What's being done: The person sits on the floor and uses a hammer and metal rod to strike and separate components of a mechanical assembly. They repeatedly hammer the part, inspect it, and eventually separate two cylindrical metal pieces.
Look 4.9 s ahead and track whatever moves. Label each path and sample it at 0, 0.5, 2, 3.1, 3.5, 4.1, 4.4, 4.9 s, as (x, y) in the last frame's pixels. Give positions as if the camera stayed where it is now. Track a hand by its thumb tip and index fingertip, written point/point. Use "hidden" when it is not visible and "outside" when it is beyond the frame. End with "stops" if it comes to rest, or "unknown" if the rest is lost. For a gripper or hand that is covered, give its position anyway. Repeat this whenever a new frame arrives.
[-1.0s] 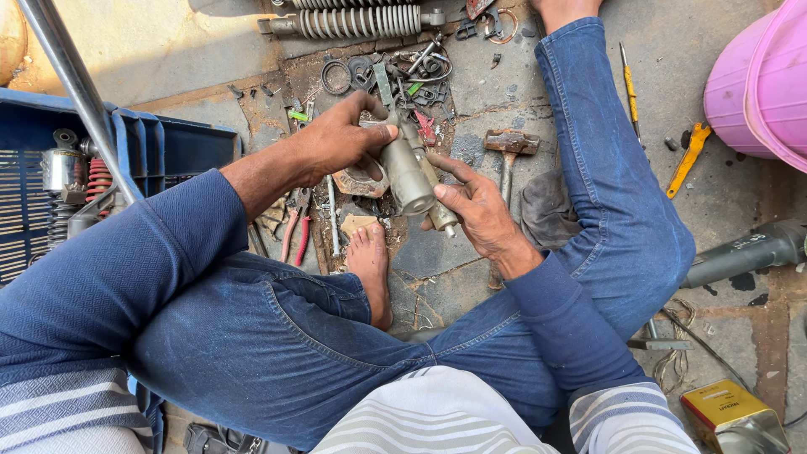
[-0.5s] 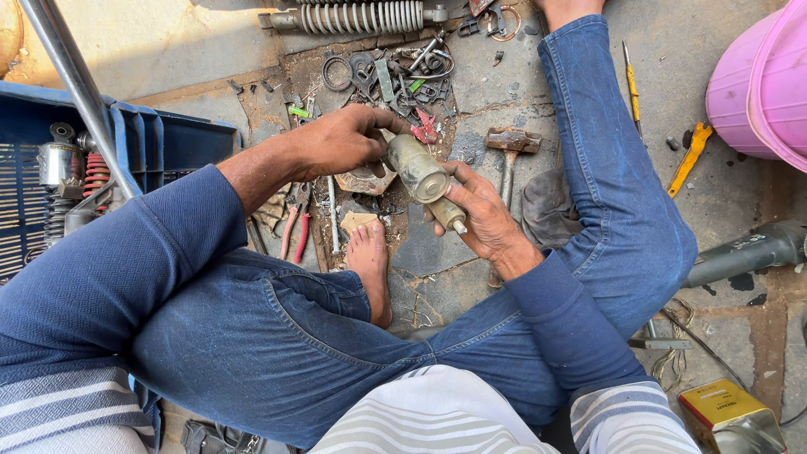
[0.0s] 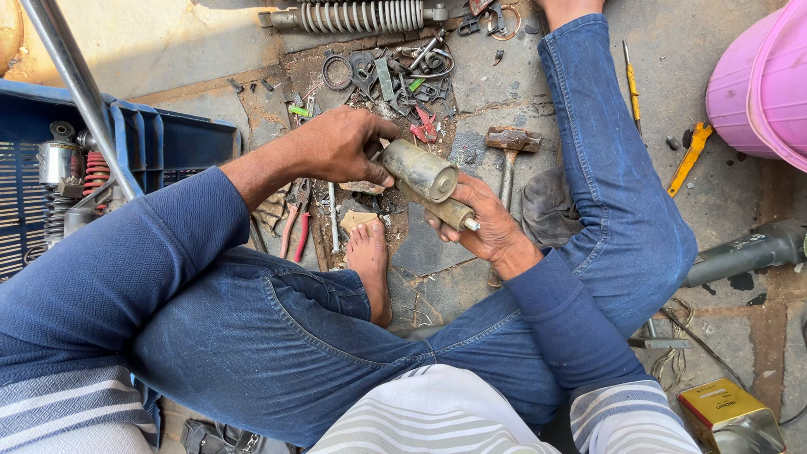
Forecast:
shock absorber body with side canister: (420, 184) (420, 182) (341, 143) stops
left hand: (384, 185)/(395, 149) (394, 180)/(393, 151) (314, 162)/(306, 163) (300, 190)/(293, 180) (307, 193)/(292, 180) (311, 191)/(299, 178) (311, 191)/(301, 179) (318, 193)/(299, 188)
right hand: (452, 185)/(428, 178) (463, 178)/(423, 185) (424, 170)/(418, 169) (407, 170)/(412, 170) (406, 172)/(412, 170) (415, 181)/(433, 184) (425, 176)/(446, 178) (420, 178)/(441, 176)

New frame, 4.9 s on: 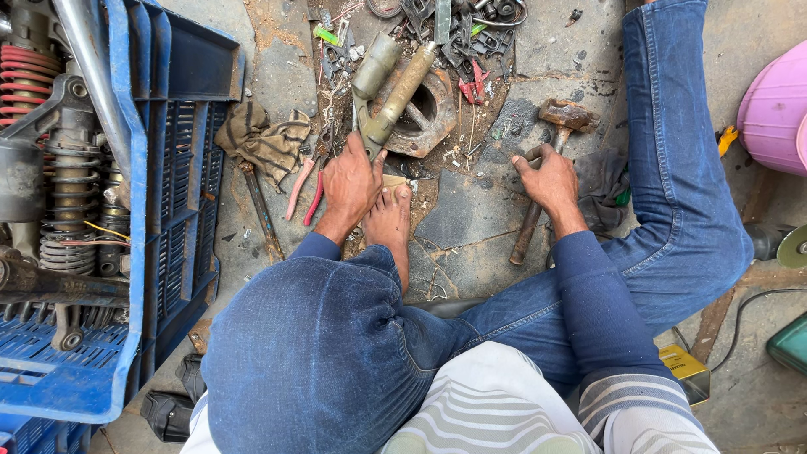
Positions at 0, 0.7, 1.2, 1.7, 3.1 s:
left hand: (385, 154)/(358, 143) (402, 165)/(370, 156) (371, 179)/(338, 174) (321, 243)/(304, 236) unknown
right hand: (510, 156)/(527, 156) (503, 161)/(519, 158) (511, 172)/(525, 165) (578, 244)/(579, 220) (697, 225)/(712, 213)

